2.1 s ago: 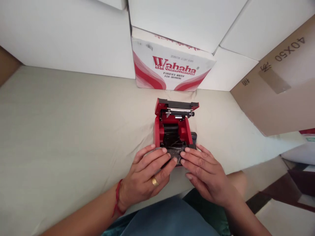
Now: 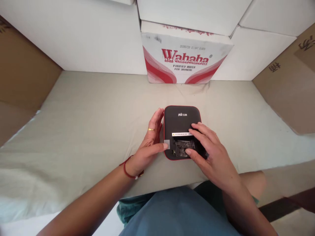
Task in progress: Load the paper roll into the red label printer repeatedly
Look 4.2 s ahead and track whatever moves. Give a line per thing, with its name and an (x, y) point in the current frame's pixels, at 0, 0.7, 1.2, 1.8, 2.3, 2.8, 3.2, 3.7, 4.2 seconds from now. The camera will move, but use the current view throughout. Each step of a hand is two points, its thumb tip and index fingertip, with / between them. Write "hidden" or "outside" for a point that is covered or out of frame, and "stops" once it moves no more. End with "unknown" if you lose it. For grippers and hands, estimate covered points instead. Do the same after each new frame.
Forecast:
black paper roll with white core: (183, 146) (183, 144) (178, 126) (228, 126) (220, 130) stops
black paper roll with white core: (203, 133) (203, 133) (203, 133) (203, 133) (205, 133) (228, 150) (182, 124) (179, 124) (177, 127)
left hand: (168, 144)/(161, 109) (168, 142)/(157, 110) (170, 144)/(163, 113) (169, 144)/(166, 114) (170, 143)/(168, 114) (167, 141)/(163, 115) (170, 158)/(175, 140) (176, 157)/(188, 148) (179, 159)/(192, 151)
right hand: (187, 148)/(186, 131) (190, 162)/(182, 156) (189, 125)/(184, 125) (231, 129)/(226, 121) (202, 132)/(196, 128) (237, 156)/(221, 149) (189, 124)/(183, 117) (186, 122)/(183, 120) (183, 130)/(182, 136)

